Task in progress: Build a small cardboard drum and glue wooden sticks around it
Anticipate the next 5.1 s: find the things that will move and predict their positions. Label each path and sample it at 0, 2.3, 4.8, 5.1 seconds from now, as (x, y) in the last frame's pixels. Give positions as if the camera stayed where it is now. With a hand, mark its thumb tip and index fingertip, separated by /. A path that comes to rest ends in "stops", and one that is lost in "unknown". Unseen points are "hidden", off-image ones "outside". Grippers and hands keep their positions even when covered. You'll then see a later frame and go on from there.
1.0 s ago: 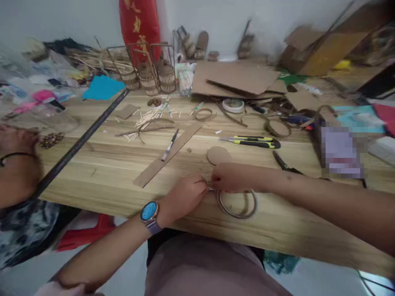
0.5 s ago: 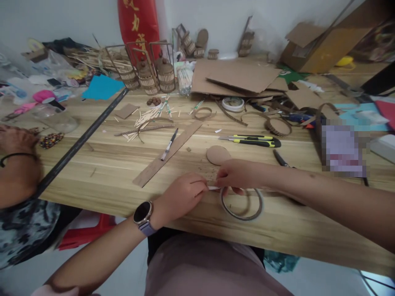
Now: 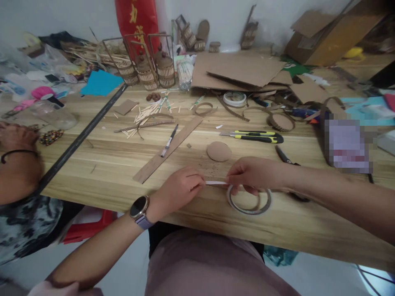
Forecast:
white double-sided tape roll: (249, 198) (267, 209) (262, 208) (263, 209)
narrow corrugated cardboard strip: (216, 185) (233, 173) (222, 187) (223, 188)
left hand: (204, 182)/(206, 188) (206, 185)/(208, 180) (199, 184)/(204, 183) (203, 185)/(207, 187)
right hand: (224, 185)/(234, 193) (237, 185)/(242, 196) (242, 186)/(245, 192) (241, 187)/(245, 190)

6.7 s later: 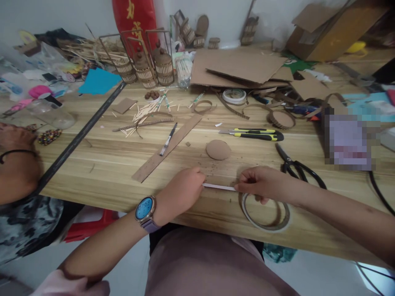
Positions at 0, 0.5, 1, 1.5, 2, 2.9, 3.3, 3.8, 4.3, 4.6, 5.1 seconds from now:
left hand: (201, 183)/(200, 191) (202, 183)/(199, 190) (201, 184)/(199, 191) (202, 184)/(199, 191) (201, 184)/(198, 190) (204, 187)/(211, 188) (206, 189)/(215, 187) (206, 188)/(216, 188) (205, 186)/(216, 187) (206, 186)/(208, 190) (194, 189)/(201, 183)
right hand: (229, 193)/(248, 192) (231, 190)/(246, 191) (234, 190)/(247, 192) stops

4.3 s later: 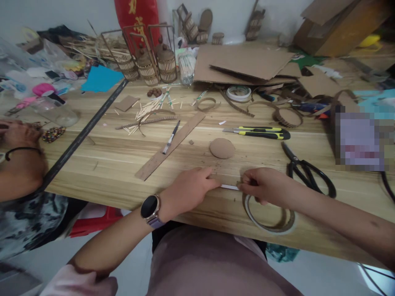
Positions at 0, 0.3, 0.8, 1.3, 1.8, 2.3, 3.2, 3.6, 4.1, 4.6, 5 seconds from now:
white double-sided tape roll: (269, 213) (269, 213) (271, 212) (270, 213) (269, 212) (270, 214) (270, 202) (280, 203) (298, 203) stops
narrow corrugated cardboard strip: (231, 187) (231, 187) (231, 187) (231, 187) (233, 188) (233, 189) (234, 187) (238, 188) stops
left hand: (208, 185)/(219, 186) (209, 185)/(211, 189) (196, 188)/(203, 181) (212, 187)/(213, 187) (222, 190)/(219, 193) (226, 197)/(237, 192) (221, 201)/(223, 199) (221, 198)/(229, 192) (218, 197)/(225, 193) stops
right hand: (237, 186)/(251, 191) (238, 186)/(251, 191) (239, 187)/(253, 191) (237, 187)/(250, 191) (232, 189)/(252, 191) (243, 194)/(249, 196) (239, 187)/(247, 191) (248, 188)/(260, 193) (262, 186)/(268, 187) (264, 184)/(271, 187) (263, 183)/(269, 186)

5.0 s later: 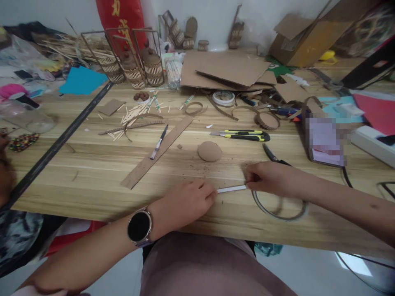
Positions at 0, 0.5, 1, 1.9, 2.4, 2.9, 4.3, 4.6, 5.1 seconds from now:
white double-sided tape roll: (280, 200) (253, 198) (258, 182) (256, 187) (250, 191) (252, 186) (258, 150) (236, 149) (228, 158)
narrow corrugated cardboard strip: (226, 189) (224, 183) (223, 178) (222, 184) (172, 184) (175, 183) (204, 200) (210, 195) (206, 192)
left hand: (205, 201)/(213, 195) (218, 183)/(218, 179) (220, 179)/(215, 186) (215, 187)/(214, 190) (223, 191)/(218, 190) (228, 184)/(222, 188) (248, 165)/(236, 175) (248, 157)/(238, 166) (233, 151)/(231, 160)
right hand: (248, 183)/(253, 185) (232, 179)/(237, 183) (247, 179)/(245, 178) (247, 178)/(241, 179) (242, 184)/(238, 187) (245, 183)/(235, 178) (246, 166)/(246, 171) (241, 166)/(243, 166) (230, 174)/(227, 175)

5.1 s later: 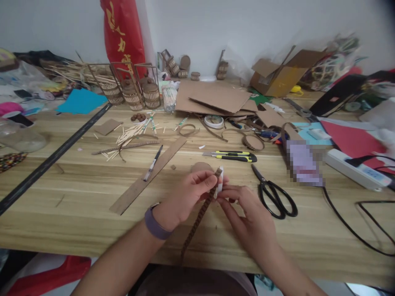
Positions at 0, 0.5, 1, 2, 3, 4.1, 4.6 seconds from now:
white double-sided tape roll: (219, 181) (215, 171) (222, 173) (220, 173) (213, 173) (215, 173) (216, 174)
narrow corrugated cardboard strip: (199, 218) (195, 220) (194, 219) (181, 234) (226, 187) (228, 191) (229, 192)
black scissors: (272, 192) (272, 192) (272, 191) hidden (268, 215) (253, 210) (249, 209)
left hand: (223, 176)/(222, 183) (217, 173)/(214, 182) (219, 174)/(212, 183) (225, 183)/(222, 192) (225, 191)/(225, 194) (225, 191)/(225, 195) (224, 193)/(226, 198)
right hand: (222, 198)/(219, 199) (226, 197)/(225, 196) (272, 201)/(275, 194) unknown

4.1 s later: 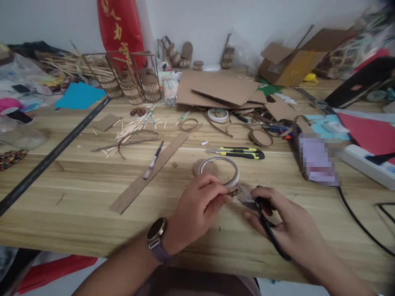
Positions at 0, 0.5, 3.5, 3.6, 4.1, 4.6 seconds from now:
white double-sided tape roll: (219, 173) (221, 174) (240, 184) (241, 184) (241, 184) (237, 180)
narrow corrugated cardboard strip: (233, 193) (235, 195) (189, 246) (189, 246) (188, 246) (204, 231)
black scissors: (262, 215) (258, 215) (280, 243) (280, 243) (282, 244) (290, 188)
left hand: (230, 194)/(231, 198) (229, 196)/(231, 201) (239, 204)/(234, 211) (239, 204)/(234, 211) (240, 205)/(233, 210) (238, 194)/(230, 204)
right hand: (246, 209)/(250, 203) (242, 209)/(246, 203) (261, 252)/(249, 243) (261, 251)/(249, 244) (266, 258)/(255, 240) (285, 185)/(284, 174)

